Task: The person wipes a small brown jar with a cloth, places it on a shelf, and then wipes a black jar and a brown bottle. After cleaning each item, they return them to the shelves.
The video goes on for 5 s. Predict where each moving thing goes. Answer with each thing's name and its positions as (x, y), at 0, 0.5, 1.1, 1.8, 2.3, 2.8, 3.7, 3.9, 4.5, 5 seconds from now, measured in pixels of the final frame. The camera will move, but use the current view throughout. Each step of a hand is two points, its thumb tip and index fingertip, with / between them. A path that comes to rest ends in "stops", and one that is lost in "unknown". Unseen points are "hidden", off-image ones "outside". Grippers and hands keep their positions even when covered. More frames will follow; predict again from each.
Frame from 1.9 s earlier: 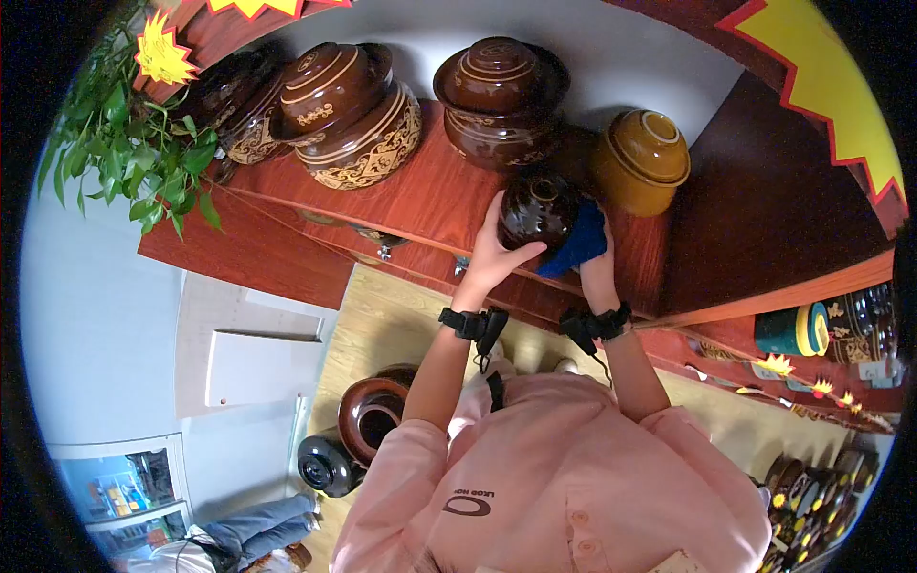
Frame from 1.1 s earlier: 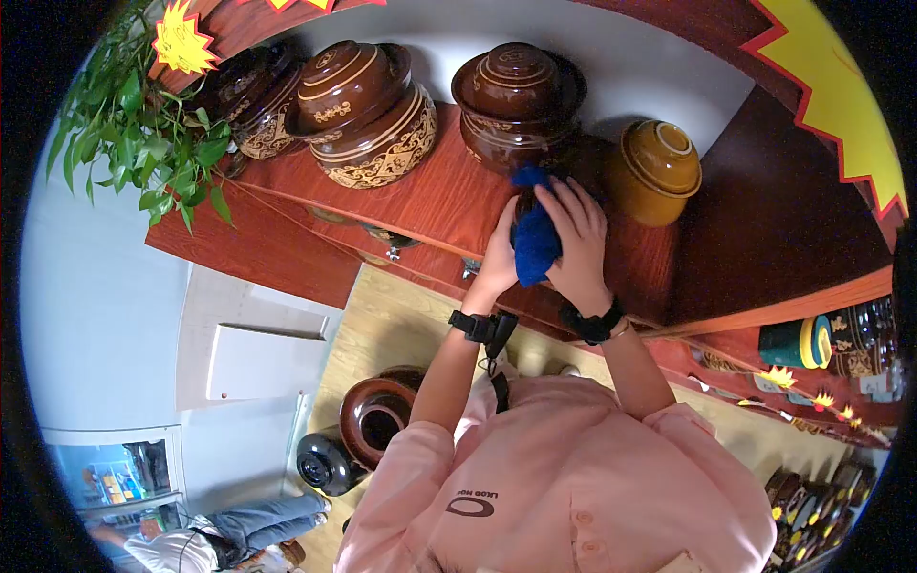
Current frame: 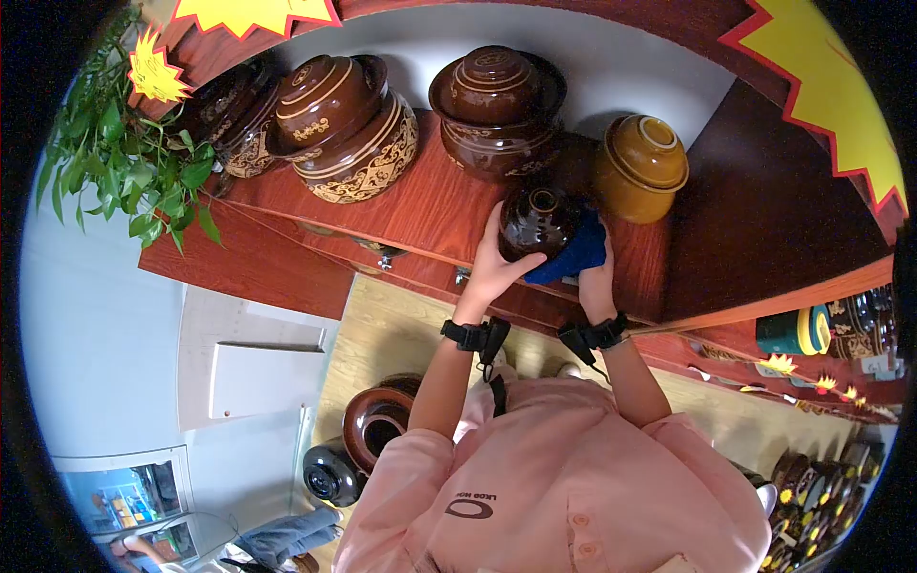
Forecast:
small brown narrow-necked jar: (539, 225) (539, 224) (538, 225) (538, 232) (536, 230) (531, 232) (530, 213) (524, 213) (536, 220) (540, 226)
blue cloth: (576, 251) (577, 252) (577, 253) (578, 258) (575, 260) (574, 260) (555, 242) (517, 238) (568, 251) (579, 255)
right hand: (584, 232)/(590, 209) (583, 236)/(589, 212) (583, 238)/(587, 214) (582, 242)/(589, 217) (580, 240)/(587, 216) (576, 243)/(589, 215) (540, 246)/(570, 198) (523, 244)/(520, 189) (583, 224)/(571, 214) (596, 232)/(591, 217)

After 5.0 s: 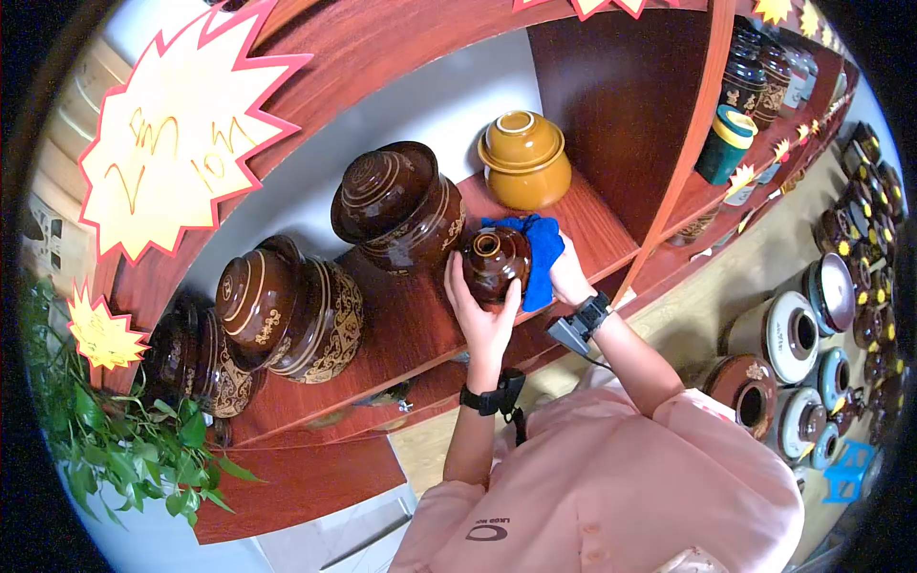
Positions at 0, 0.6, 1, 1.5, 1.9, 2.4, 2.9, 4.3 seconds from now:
small brown narrow-necked jar: (496, 264) (505, 266) (478, 286) (490, 288) (493, 288) (485, 298) (477, 292) (521, 322)
blue cloth: (540, 258) (547, 263) (504, 296) (531, 274) (538, 279) (532, 285) (546, 311) (540, 277)
left hand: (509, 281)/(455, 252) (505, 259)/(490, 245) (483, 279)/(472, 279) (489, 293)/(477, 288) (501, 298)/(463, 259) (517, 332)/(454, 274) (469, 327)/(439, 288) (547, 360)/(472, 279)
right hand: (537, 230)/(523, 225) (538, 235)/(526, 220) (496, 303)/(484, 250) (514, 250)/(499, 229) (531, 252)/(518, 245) (522, 262)/(518, 265) (538, 296)/(529, 261) (526, 278)/(497, 272)

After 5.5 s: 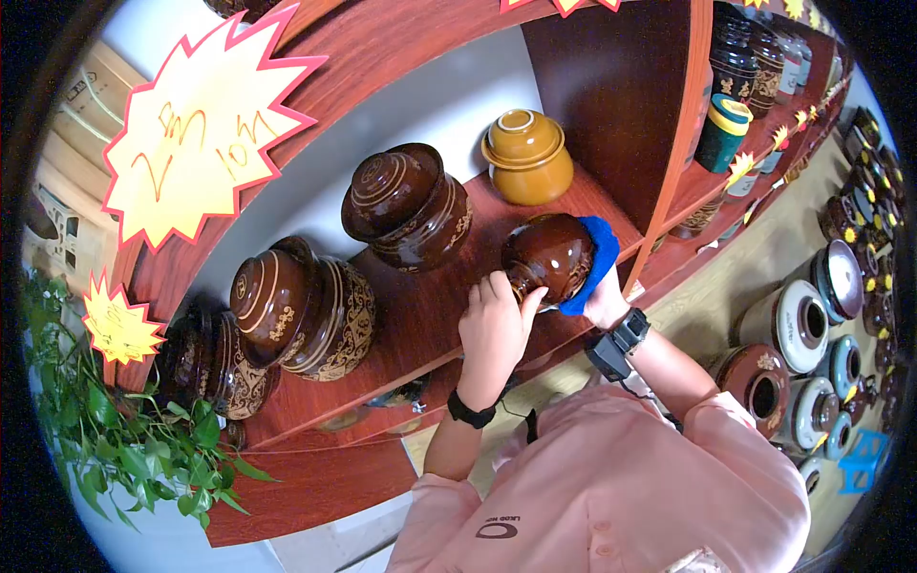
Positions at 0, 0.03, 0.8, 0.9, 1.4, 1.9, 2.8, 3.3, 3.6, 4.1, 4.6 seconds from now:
small brown narrow-necked jar: (547, 259) (548, 258) (516, 281) (514, 284) (540, 306) (516, 272) (490, 295) (511, 288) (513, 292) (536, 308) (544, 291)
blue cloth: (599, 258) (599, 257) (553, 260) (550, 261) (573, 253) (579, 275) (524, 286) (548, 206) (543, 234) stops
left hand: (542, 290)/(503, 289) (543, 293)/(504, 291) (548, 299)/(527, 264) (553, 300)/(532, 262) (535, 316)/(547, 303) (549, 308)/(548, 304) (533, 297)/(512, 263) (541, 331)/(528, 313) (537, 333)/(524, 315) (515, 345)/(500, 335) (572, 355)/(493, 280)
right hand: (590, 229)/(556, 228) (591, 229)/(557, 228) (538, 269)/(545, 217) (536, 275)/(538, 221) (552, 266)/(530, 232) (524, 284)/(542, 209) (532, 315)/(509, 265) (545, 179)/(542, 154) (514, 243)/(509, 193) (547, 331)/(532, 248) (593, 278)/(560, 260)

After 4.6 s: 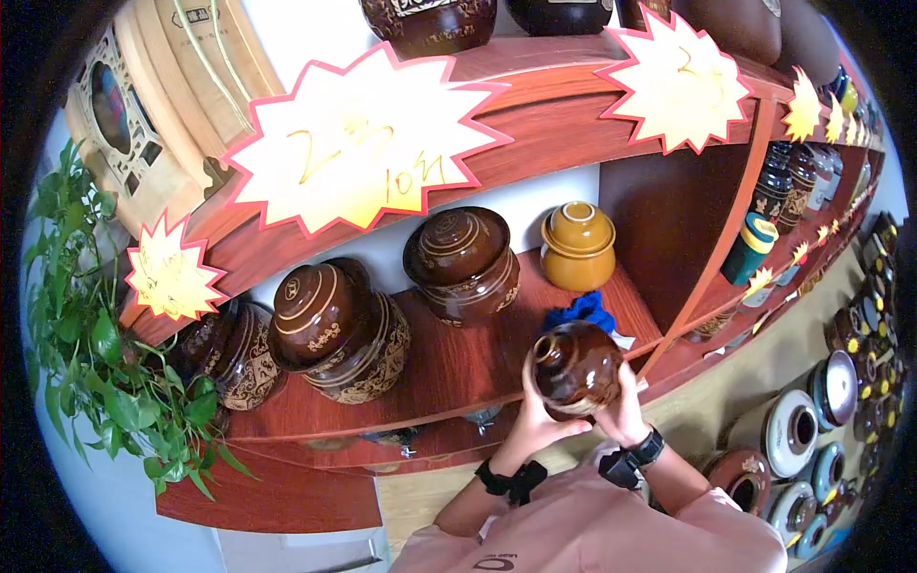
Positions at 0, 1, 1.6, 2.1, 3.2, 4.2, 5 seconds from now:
small brown narrow-necked jar: (576, 368) (571, 381) (605, 362) (759, 189) (283, 57) (309, 58) (309, 58)
larger embossed brown bottle with flared top: (427, 21) (427, 21) (427, 21) (427, 21) (427, 21) (427, 21) outside
left hand: (589, 426)/(533, 349) (583, 420)/(541, 336) (551, 399)/(520, 333) (510, 374)/(510, 361) (500, 371)/(503, 365) stops
right hand: (620, 364)/(593, 344) (557, 378)/(578, 346) (603, 333)/(620, 309) (764, 15)/outside (244, 18)/outside outside outside

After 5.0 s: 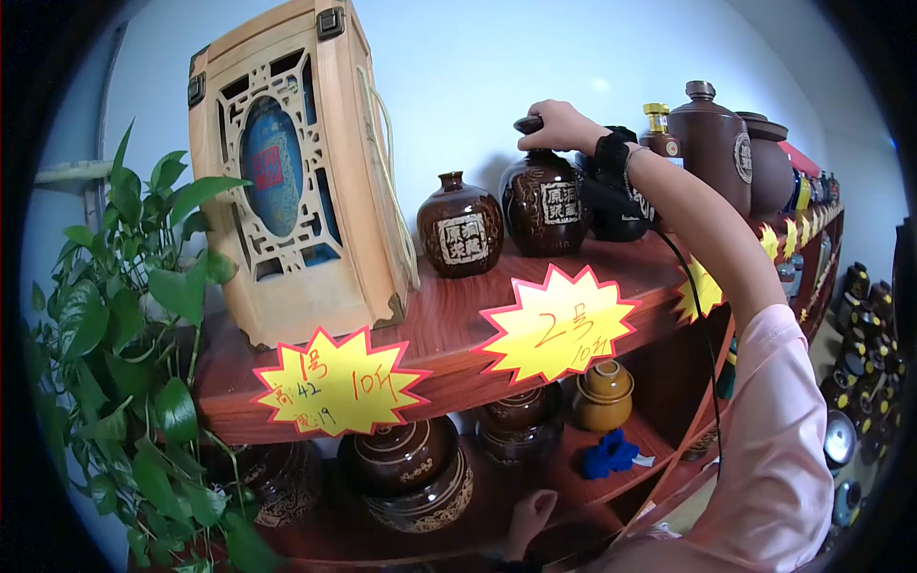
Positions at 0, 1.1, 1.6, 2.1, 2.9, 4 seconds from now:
larger embossed brown bottle with flared top: (546, 201) (720, 241) (699, 454) (596, 466) (576, 469) (578, 473)
left hand: (555, 497)/(554, 493) (548, 492)/(550, 488) (555, 494)/(552, 492) (601, 486)/(571, 449) (589, 468)/(563, 447) (589, 453)/(562, 447)
right hand: (520, 145)/(534, 132) (756, 121)/(741, 90) (716, 440)/(713, 390) (611, 465)/(599, 429) (589, 468)/(575, 440) (609, 449)/(601, 424)

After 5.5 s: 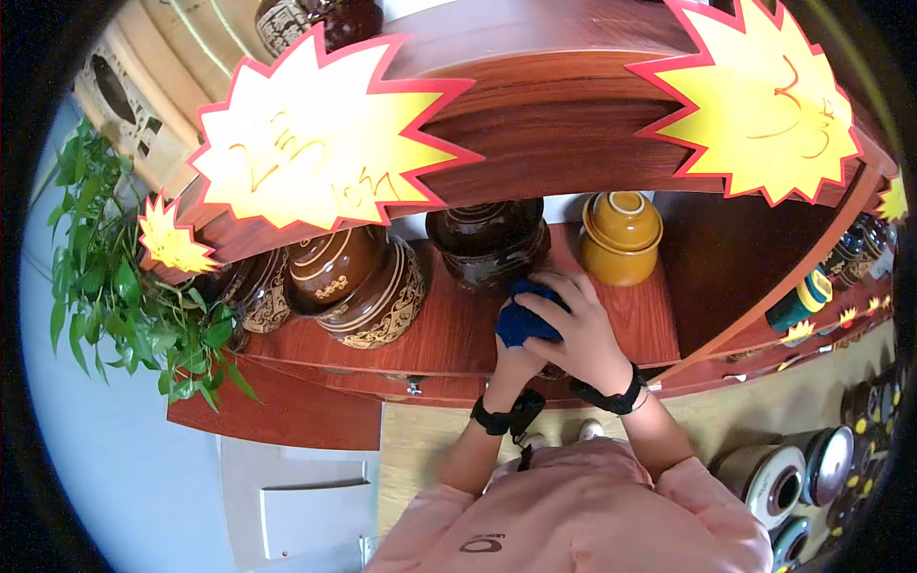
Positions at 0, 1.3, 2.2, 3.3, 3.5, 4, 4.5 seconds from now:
blue cloth: (527, 318) (557, 299) (577, 354) (566, 351) (564, 366) (570, 370) (582, 320)
larger embossed brown bottle with flared top: (545, 355) (553, 348) (556, 328) (555, 328) (559, 329) (557, 332) (548, 336)
left hand: (560, 332)/(542, 298) (568, 327)/(539, 292) (544, 357)/(543, 287) (508, 312)/(544, 280) (514, 314)/(544, 280) (527, 312)/(541, 281) (533, 315)/(539, 278)
right hand: (529, 345)/(520, 298) (535, 319)/(535, 282) (556, 381)/(562, 350) (536, 378)/(537, 357) (548, 388)/(531, 379) (558, 392)/(573, 367) (577, 322)/(579, 289)

